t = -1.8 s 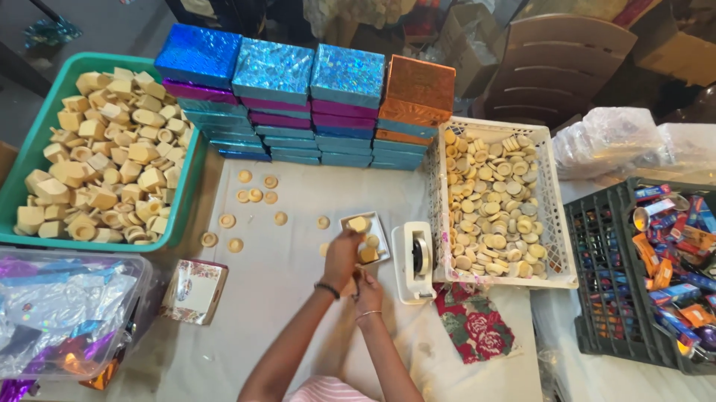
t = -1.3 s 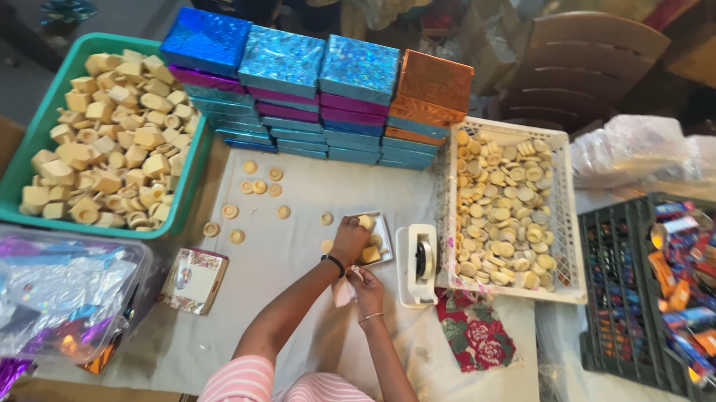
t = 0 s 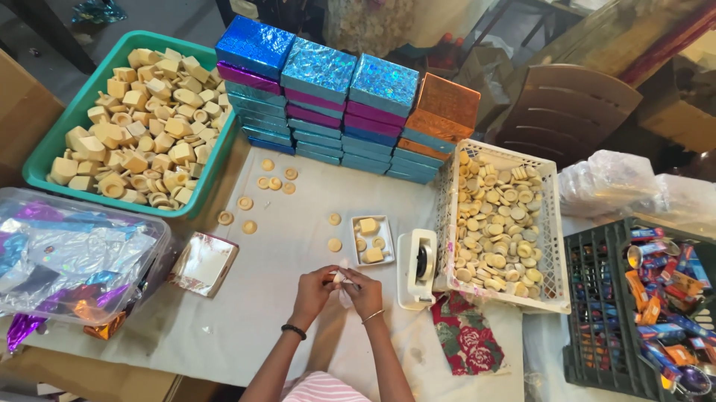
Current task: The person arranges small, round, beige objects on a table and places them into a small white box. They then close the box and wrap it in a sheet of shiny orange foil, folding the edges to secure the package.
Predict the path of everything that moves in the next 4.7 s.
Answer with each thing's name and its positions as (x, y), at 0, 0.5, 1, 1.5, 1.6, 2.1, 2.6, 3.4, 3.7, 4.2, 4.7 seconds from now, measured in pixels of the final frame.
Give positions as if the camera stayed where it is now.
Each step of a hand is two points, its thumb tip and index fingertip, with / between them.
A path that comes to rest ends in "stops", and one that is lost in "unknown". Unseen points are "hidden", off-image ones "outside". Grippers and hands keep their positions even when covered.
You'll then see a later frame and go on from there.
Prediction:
pale pink cloth: (341, 286) (352, 287) (351, 296) (350, 312) (350, 307) (346, 304) (353, 297) (359, 282) (331, 248) (347, 236) (347, 236)
floral printed box lid: (204, 264) (204, 264) (204, 264) (204, 264) (204, 264) (204, 264) (204, 264) (204, 264) (204, 264) (230, 264) (274, 271)
left hand: (339, 283)/(339, 266) (364, 245)/(370, 236) (373, 240)/(378, 233) (350, 275)/(346, 256) (331, 295)/(327, 275) (255, 321)/(236, 307) (226, 323)/(200, 322) (238, 312)/(211, 311) (242, 316)/(216, 316) (240, 318)/(215, 321) (233, 321)/(199, 320)
right hand: (345, 283)/(345, 266) (361, 274)/(358, 271) (355, 283)/(352, 278) (350, 296)/(348, 289) (350, 293)/(349, 286) (352, 288)/(351, 278) (360, 285)/(362, 278) (367, 268)/(376, 265) (306, 254)/(331, 236) (251, 293)/(249, 248) (276, 303)/(298, 254)

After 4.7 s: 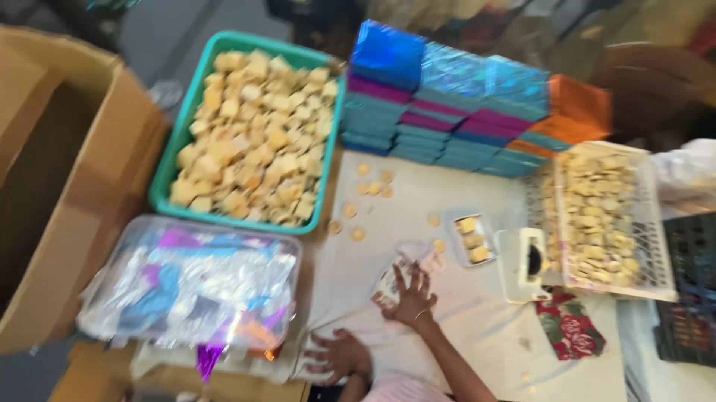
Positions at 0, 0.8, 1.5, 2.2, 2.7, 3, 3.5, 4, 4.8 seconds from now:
floral printed box lid: (393, 284) (470, 242) (448, 282) (462, 251) (451, 256) (445, 263) (444, 267) (438, 282) (420, 303)
left hand: (339, 328)/(306, 327) (323, 318)/(313, 293) (323, 318)/(315, 295) (323, 322)/(314, 299) stops
right hand: (384, 312)/(400, 262) (471, 224)/(500, 235) (441, 286)/(464, 252) (463, 243)/(454, 251) (445, 246)/(450, 259) (439, 256)/(446, 258) (437, 269)/(460, 244) (429, 284)/(444, 256) (419, 326)/(416, 267)

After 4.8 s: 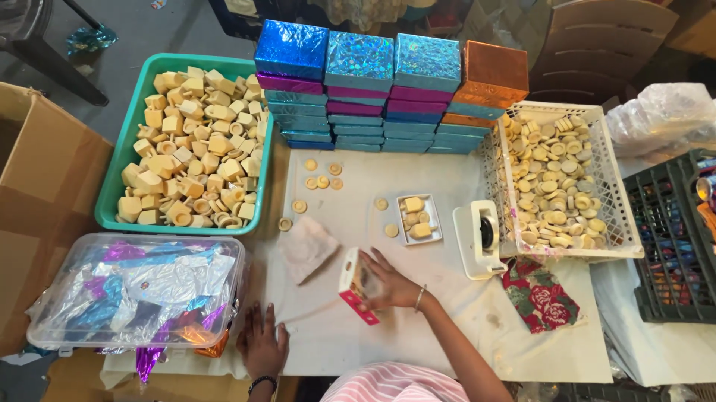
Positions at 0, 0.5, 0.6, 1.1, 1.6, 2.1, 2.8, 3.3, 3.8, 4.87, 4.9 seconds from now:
floral printed box lid: (361, 286) (423, 223) (420, 218) (418, 214) (414, 213) (419, 216) (423, 207) stops
small round beige disc: (390, 230) (390, 230) (390, 230) (390, 230) (390, 230) (390, 230) (390, 230) (364, 205) (339, 180) (355, 180) (355, 180)
left hand: (281, 324)/(269, 303) (282, 319)/(269, 298) (282, 319)/(269, 298) (282, 321)/(269, 300) (280, 321)/(268, 300) (285, 323)/(271, 301) (367, 293)/(366, 270) (395, 230)/(395, 212) (369, 203)/(361, 185) (295, 376)/(283, 354) (288, 376)/(274, 357)
right hand: (364, 309)/(360, 251) (429, 253)/(409, 219) (424, 248)/(407, 214) (426, 246)/(407, 204) (424, 244)/(404, 206) (426, 246)/(406, 208) (428, 287)/(434, 263) (432, 288)/(439, 264) (428, 289)/(434, 265) (425, 268)/(430, 245) (423, 267)/(430, 245)

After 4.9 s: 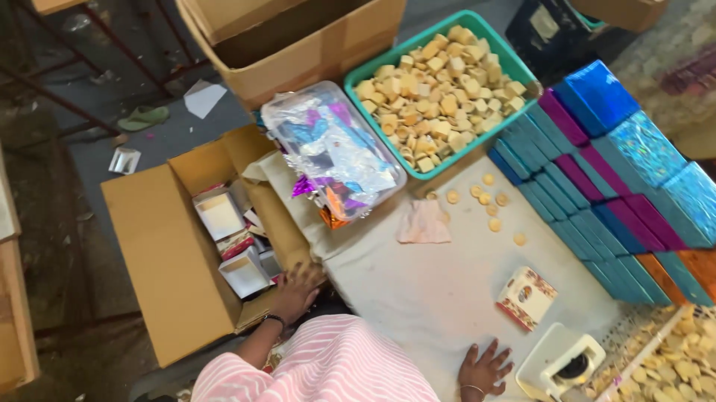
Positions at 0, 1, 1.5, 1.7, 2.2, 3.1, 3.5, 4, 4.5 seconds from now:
shiny orange foil sheet: (333, 209) (336, 209) (324, 217) (331, 220) (340, 213) (402, 239) (433, 248) (496, 273) (469, 302)
clear plastic container lid: (332, 147) (338, 129) (342, 131) (337, 152) stops
left hand: (318, 291)/(324, 270) (342, 213)/(328, 208) (315, 225)/(319, 220) (323, 228)/(326, 223) (328, 230)/(332, 213) (339, 226)/(345, 212) (348, 220)/(353, 209) (329, 226)/(328, 201) (431, 296)/(436, 272)
right hand: (472, 343)/(496, 335) (375, 182)/(374, 167) (373, 188)/(384, 169) (340, 236)/(360, 226) (342, 241)/(347, 235) (408, 268)/(411, 269) (458, 300)/(460, 294) (529, 352)/(531, 348) (475, 363)/(491, 361)

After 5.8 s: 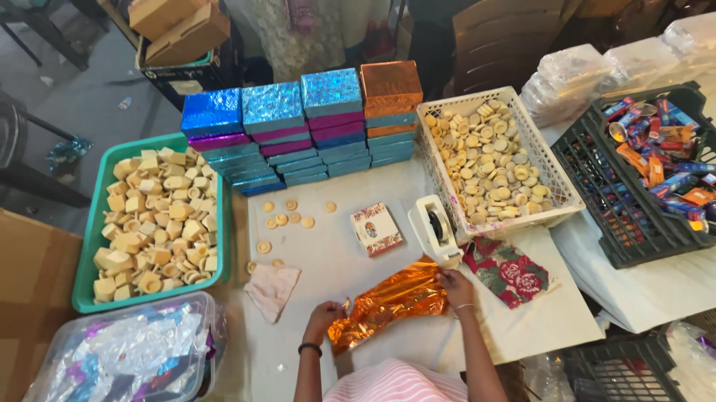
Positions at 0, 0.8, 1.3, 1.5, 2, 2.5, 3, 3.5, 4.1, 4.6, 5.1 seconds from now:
shiny orange foil sheet: (389, 301) (398, 285) (391, 273) (384, 277) (361, 283) (358, 286) (333, 244) (325, 271) (324, 288) (350, 277) (341, 274)
left hand: (344, 311)/(345, 308) (328, 293)/(332, 289) (333, 289)/(334, 284) (323, 285)/(327, 282) (299, 284)/(305, 290) (297, 287)/(303, 296) (300, 305)/(306, 298) (362, 322)/(364, 318) (376, 333)/(375, 317) (366, 302)/(360, 281) (369, 303)/(357, 275)
right hand: (437, 274)/(440, 272) (457, 256)/(455, 254) (457, 255)/(455, 250) (451, 264)/(451, 254) (436, 278)/(438, 249) (436, 273)/(431, 271) (385, 216)/(384, 202) (372, 245)/(367, 226) (351, 281)/(359, 261) (382, 275)/(385, 267) (364, 283)/(366, 277)

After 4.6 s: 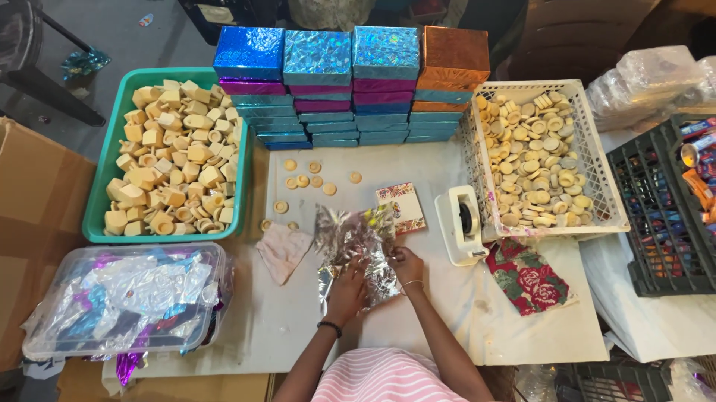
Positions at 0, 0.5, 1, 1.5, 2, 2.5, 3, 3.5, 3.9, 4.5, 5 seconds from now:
floral printed box lid: (402, 208) (402, 208) (402, 208) (402, 208) (402, 208) (402, 208) (402, 208) (402, 208) (402, 208) (393, 210) (403, 224)
shiny orange foil sheet: (356, 255) (347, 250) (352, 260) (347, 259) (352, 262) (343, 256) (348, 251) (348, 251) (351, 248) (338, 235) (343, 228)
left hand: (368, 284)/(366, 261) (370, 284)/(362, 254) (366, 248)/(369, 233) (348, 223)/(347, 204) (337, 212)/(337, 193) (334, 232)/(325, 216) (344, 296)/(333, 278) (348, 305)/(337, 284) (365, 288)/(353, 272) (369, 289)/(348, 255) (365, 271)/(361, 248)
right hand: (388, 258)/(392, 251) (370, 265)/(374, 259) (365, 289)/(362, 268) (362, 289)/(361, 266) (366, 289)/(366, 267) (360, 292)/(359, 269) (365, 286)/(363, 265) (366, 281)/(363, 260) (398, 237)/(408, 223) (387, 220)/(415, 209) (402, 229)/(428, 223)

